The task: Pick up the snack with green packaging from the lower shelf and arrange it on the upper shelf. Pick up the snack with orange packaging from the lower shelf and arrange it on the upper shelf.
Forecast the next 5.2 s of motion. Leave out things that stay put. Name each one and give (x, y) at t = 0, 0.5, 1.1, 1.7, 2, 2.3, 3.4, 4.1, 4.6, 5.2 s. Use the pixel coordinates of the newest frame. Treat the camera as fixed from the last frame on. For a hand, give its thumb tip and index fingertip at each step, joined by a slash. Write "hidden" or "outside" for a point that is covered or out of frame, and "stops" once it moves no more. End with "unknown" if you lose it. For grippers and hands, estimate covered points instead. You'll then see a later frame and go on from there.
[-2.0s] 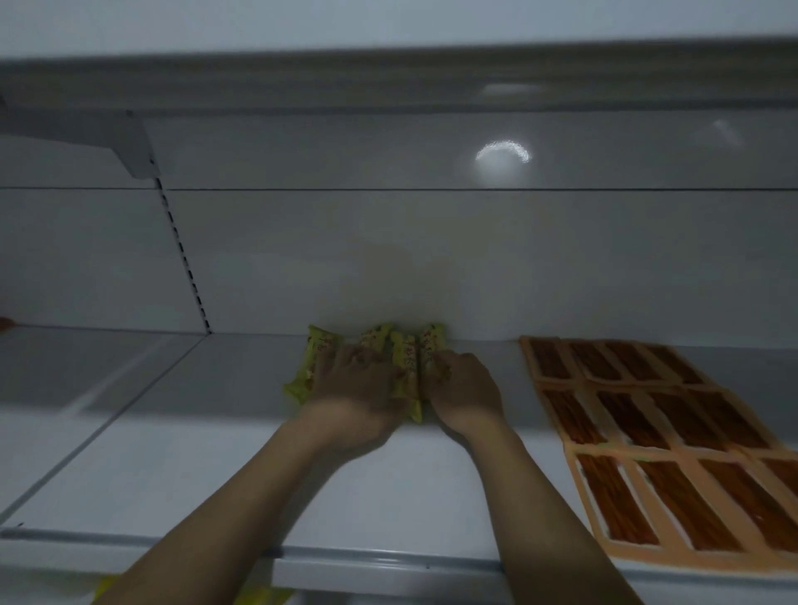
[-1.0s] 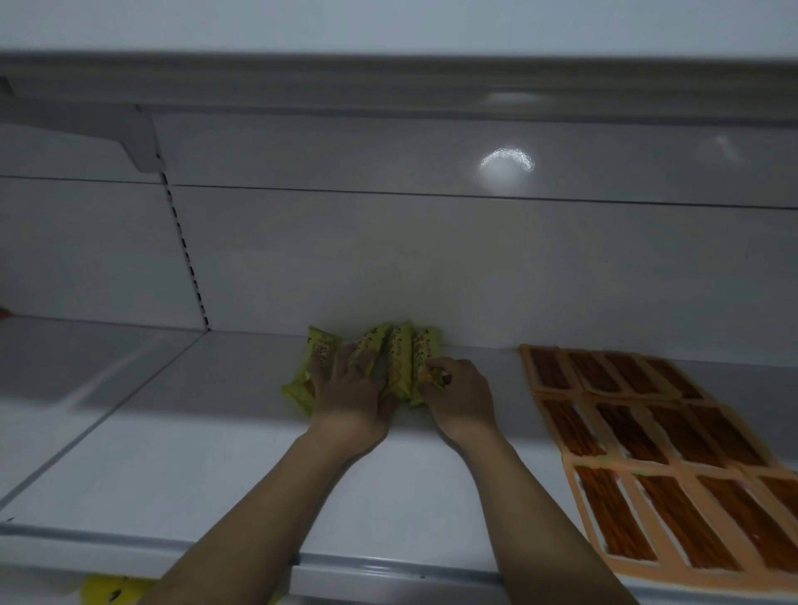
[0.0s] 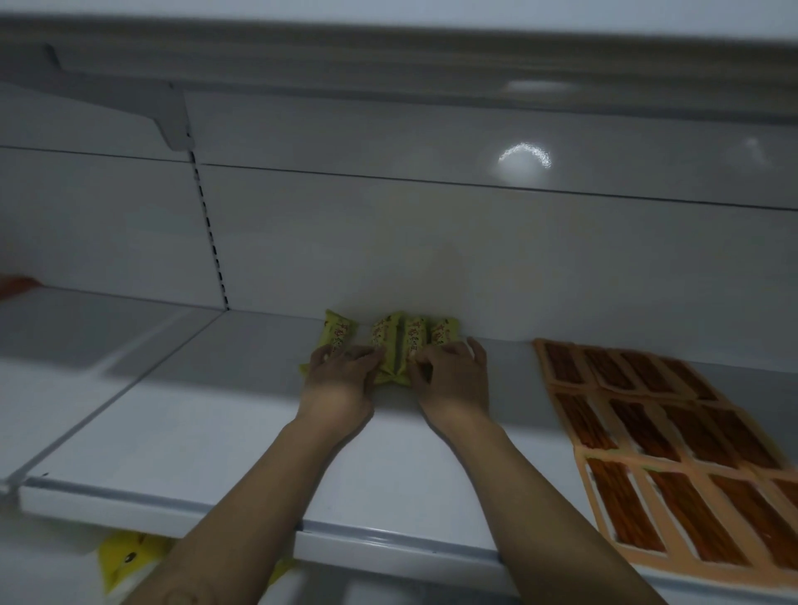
green snack bar: (332, 337) (332, 337) (332, 337) (337, 338) (351, 346) (360, 342) (289, 358) hidden hidden hidden
green snack bar: (415, 339) (414, 347) (417, 354) (420, 328) (418, 338) (418, 341) (346, 363) hidden hidden hidden
green snack bar: (445, 334) (443, 337) (446, 344) (453, 334) (448, 332) (446, 334) (368, 362) hidden hidden hidden
left hand: (362, 382)/(376, 359) (369, 380)/(387, 357) (364, 392)/(390, 362) (343, 384)/(340, 359) (354, 376)/(345, 348) (368, 376)/(358, 350) outside/(7, 341) outside outside outside
right hand: (414, 359)/(416, 371) (425, 361)/(429, 363) (441, 360)/(446, 342) (383, 371)/(384, 347) (407, 358)/(416, 337) (407, 363)/(416, 345) (43, 370)/(84, 305) outside outside outside

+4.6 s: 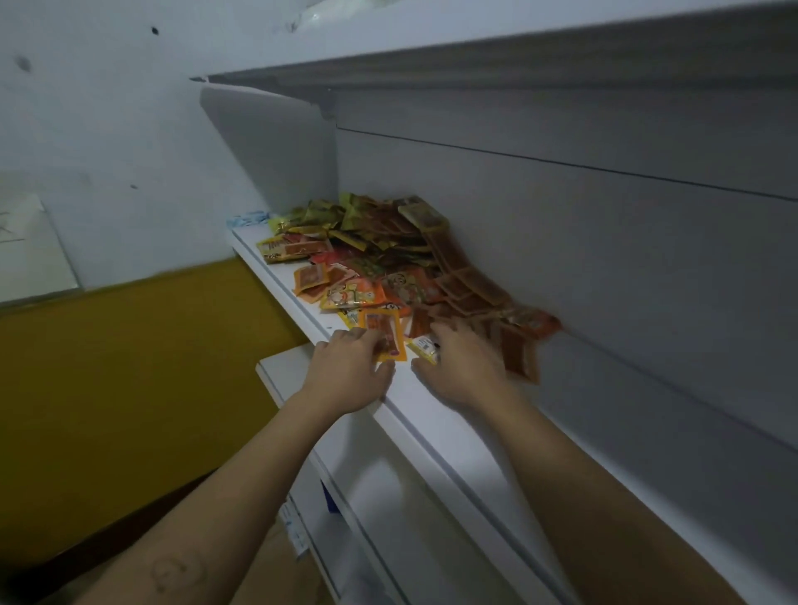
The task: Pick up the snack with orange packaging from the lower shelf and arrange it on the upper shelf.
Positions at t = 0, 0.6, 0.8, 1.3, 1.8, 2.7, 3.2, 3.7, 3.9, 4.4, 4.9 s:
white and yellow barcode packet: (424, 348) (440, 351) (429, 348) (439, 352) (449, 356) stops
small yellow-edged snack packet: (384, 333) (407, 330) (406, 314) hidden hidden hidden hidden hidden hidden hidden hidden
stack of orange snack packets: hidden hidden hidden (377, 284) (368, 270) (458, 233) (442, 298) (445, 313) (443, 310) (426, 285) (399, 254)
left hand: (394, 358)/(381, 337) (417, 351)/(403, 332) (406, 325)/(409, 323) (371, 243)/(366, 261) (363, 268)/(364, 242) (454, 260)/(459, 238) (437, 303)/(451, 291) (445, 309)/(453, 307) (445, 307)/(453, 305) (427, 273)/(440, 269) (401, 244)/(409, 245)
right hand: (412, 359)/(429, 333) (424, 353)/(434, 343) (434, 332)/(444, 346) (401, 322)/(423, 318) (417, 311)/(432, 305) (510, 239)/(520, 257) (518, 358)/(544, 366) (471, 318)/(491, 321) (469, 319)/(485, 317) (471, 273)/(492, 261) (417, 255)/(409, 242)

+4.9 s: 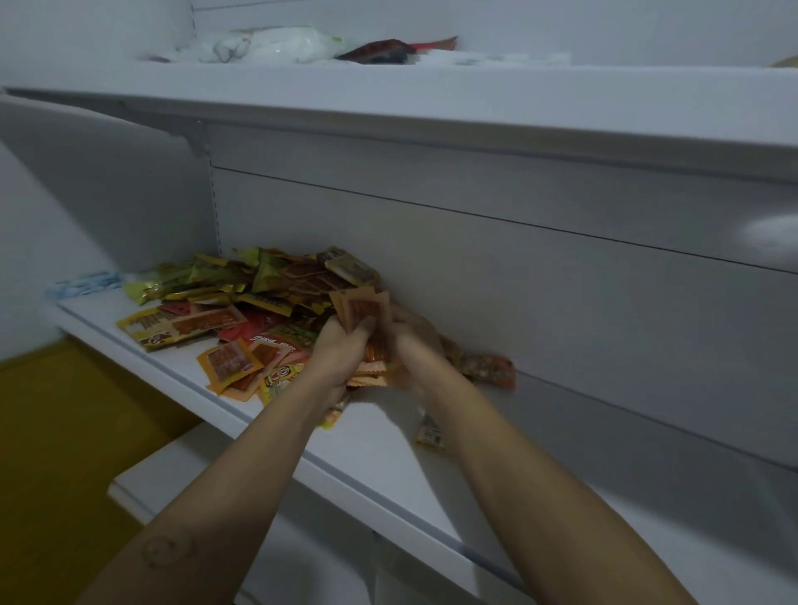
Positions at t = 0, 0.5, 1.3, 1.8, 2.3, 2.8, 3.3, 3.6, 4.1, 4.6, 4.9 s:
stack of orange snack packets: (364, 324) (343, 341) (379, 356) (446, 354) (560, 393) (743, 463) (724, 455) (729, 461) (756, 470) outside outside
left hand: (370, 315)/(379, 315) (345, 325)/(350, 325) (381, 338)/(386, 352) (432, 325)/(461, 342) (577, 393)/(568, 380) (765, 499)/(754, 445) (749, 472)/(719, 448) (745, 480)/(728, 461) (759, 498)/(743, 473) outside outside
right hand: (383, 323)/(368, 309) (393, 382)/(408, 359) (481, 288)/(477, 291) (457, 389)/(456, 387) (564, 419)/(567, 373) (737, 499)/(756, 441) (724, 498)/(712, 451) (732, 510)/(733, 476) (754, 518)/(763, 510) outside outside

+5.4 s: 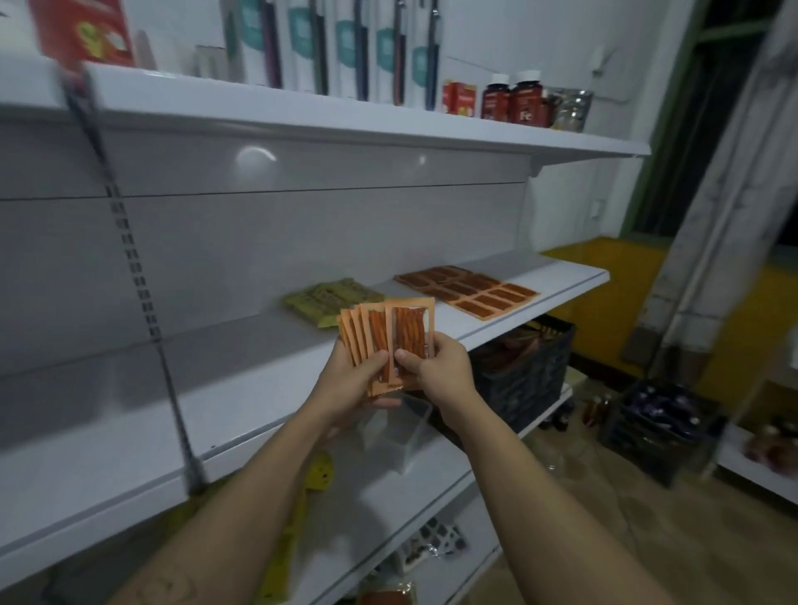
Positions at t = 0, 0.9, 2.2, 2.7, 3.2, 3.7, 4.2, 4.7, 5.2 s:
stack of orange snack packets: (384, 339) (465, 278) (459, 258) (458, 261) (457, 266) (448, 258) (413, 284) (422, 283) (448, 262)
orange snack packet: hidden hidden (478, 257) (461, 267) stops
orange snack packet: hidden hidden hidden hidden hidden (461, 256) (446, 288) (449, 289) hidden
left hand: (392, 351)/(389, 329) (470, 283)/(462, 277) (464, 261)/(462, 260) (464, 262)/(460, 263) (464, 265)/(457, 267) (461, 254)/(453, 260) (423, 285)/(414, 285) (431, 280)/(418, 282) (452, 260)/(455, 255)
right hand: (405, 352)/(407, 339) (478, 285)/(478, 283) (487, 256)/(478, 250) (471, 267)/(468, 266) (473, 250)/(469, 250) (460, 257)/(453, 244) (445, 285)/(440, 277) (443, 271)/(439, 274) (465, 260)/(460, 242)

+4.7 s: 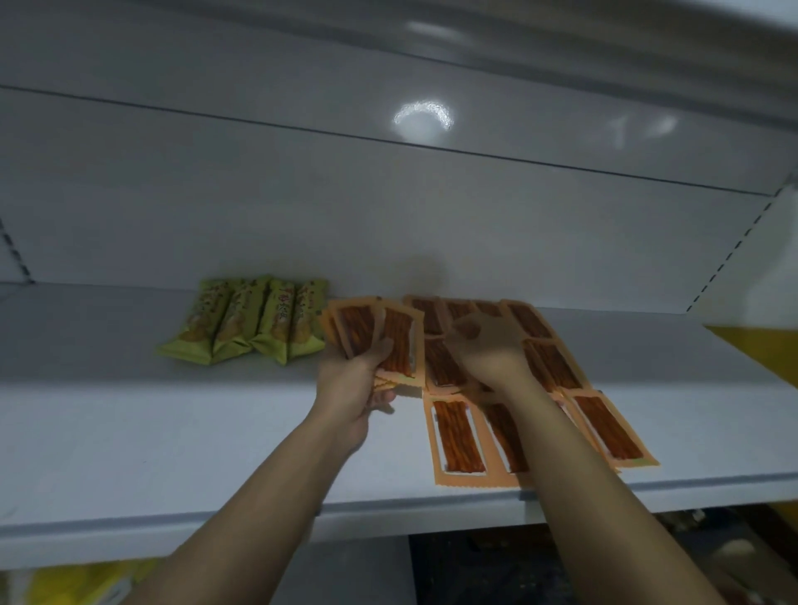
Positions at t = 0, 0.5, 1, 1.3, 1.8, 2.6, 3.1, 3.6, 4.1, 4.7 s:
stack of orange snack packets: (378, 338) (425, 320) (428, 340) (442, 338) (477, 339) (495, 350) (506, 344) (503, 354) (493, 357) (455, 407)
orange snack packet: hidden (502, 317) (494, 363) stops
orange snack packet: hidden hidden hidden hidden (535, 344) (522, 358) stops
orange snack packet: hidden hidden hidden hidden hidden hidden (583, 346) (557, 363) stops
left hand: (391, 342)/(379, 332) (447, 318)/(459, 311) (458, 347)/(447, 334) (479, 341)/(459, 334) (501, 344)/(505, 331) (536, 355)/(524, 347) (541, 359)/(538, 342) (545, 367)/(526, 357) (533, 370)/(522, 363) (469, 396)/(455, 427)
right hand: (447, 327)/(448, 327) (497, 322)/(511, 282) (491, 354)/(493, 349) (504, 318)/(499, 309) (541, 347)/(543, 322) (554, 326)/(543, 320) (583, 335)/(584, 321) (562, 349)/(562, 361) (556, 335)/(548, 313) (523, 401)/(521, 376)

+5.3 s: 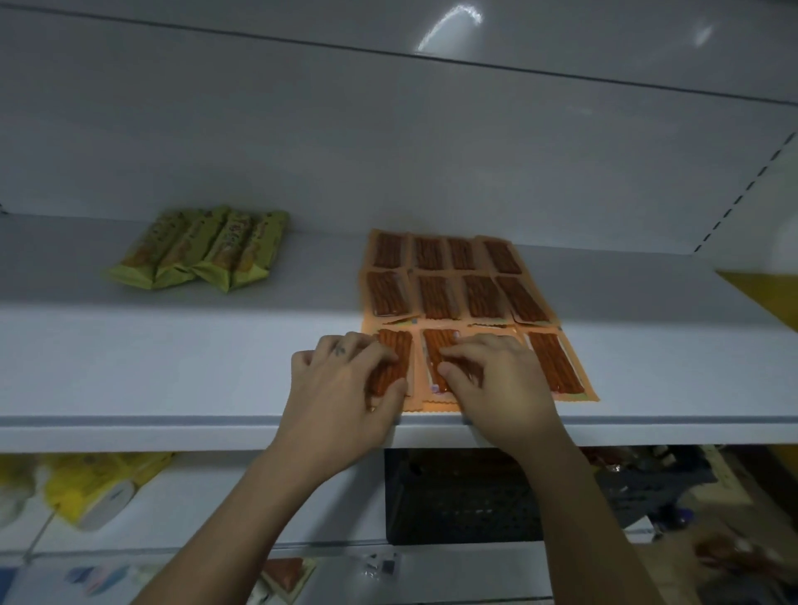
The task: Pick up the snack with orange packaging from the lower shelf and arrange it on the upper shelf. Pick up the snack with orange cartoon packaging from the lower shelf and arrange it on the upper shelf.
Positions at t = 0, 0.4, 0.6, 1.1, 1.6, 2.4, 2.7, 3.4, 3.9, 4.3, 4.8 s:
stack of orange snack packets: (391, 361) (388, 353) (385, 350) (375, 343) (384, 350) (401, 362) (391, 374) hidden hidden hidden hidden
left hand: (404, 377)/(393, 358) (417, 347)/(401, 313) (462, 325)/(445, 293) (515, 325)/(500, 307) (516, 384)/(491, 335) (424, 366)/(402, 322) (335, 345)/(323, 297) outside outside outside outside
right hand: (443, 358)/(441, 340) (501, 322)/(494, 309) (522, 317)/(512, 310) (531, 318)/(517, 301) (537, 362)/(523, 324) (425, 331)/(415, 294) (356, 316)/(363, 278) outside outside outside outside

